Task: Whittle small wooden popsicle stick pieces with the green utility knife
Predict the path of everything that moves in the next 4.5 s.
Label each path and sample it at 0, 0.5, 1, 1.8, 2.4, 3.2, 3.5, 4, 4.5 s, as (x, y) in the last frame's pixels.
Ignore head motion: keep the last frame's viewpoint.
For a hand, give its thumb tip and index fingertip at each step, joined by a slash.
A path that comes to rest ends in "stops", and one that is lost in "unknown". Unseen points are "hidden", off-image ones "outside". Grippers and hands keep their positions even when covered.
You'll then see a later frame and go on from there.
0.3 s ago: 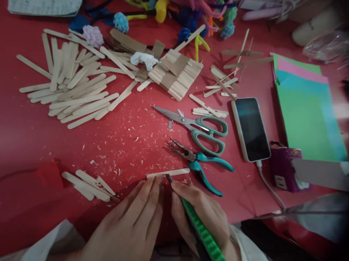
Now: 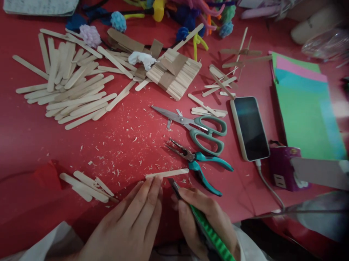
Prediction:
green utility knife: (206, 230) (202, 230) (198, 233) (195, 234) (238, 252) outside (245, 253) (231, 250) (213, 247)
wooden popsicle stick: (167, 174) (167, 174) (167, 174) (167, 174) (167, 174) (172, 179) (172, 187) (172, 186) (170, 183)
left hand: (153, 226)/(160, 196) (155, 225)/(160, 196) (148, 223)/(160, 194) (148, 225)/(160, 195) (152, 218)/(161, 191) (156, 220)/(175, 191) (159, 231)/(173, 196) (160, 228)/(174, 192) (158, 232)/(171, 194)
right hand: (182, 199)/(178, 190) (177, 197)/(173, 190) (176, 196)/(170, 191) (175, 196)/(168, 192) (191, 194)/(189, 186) (192, 202)/(190, 194) (189, 196)/(185, 192) (189, 201)/(183, 199) (183, 205)/(176, 199)

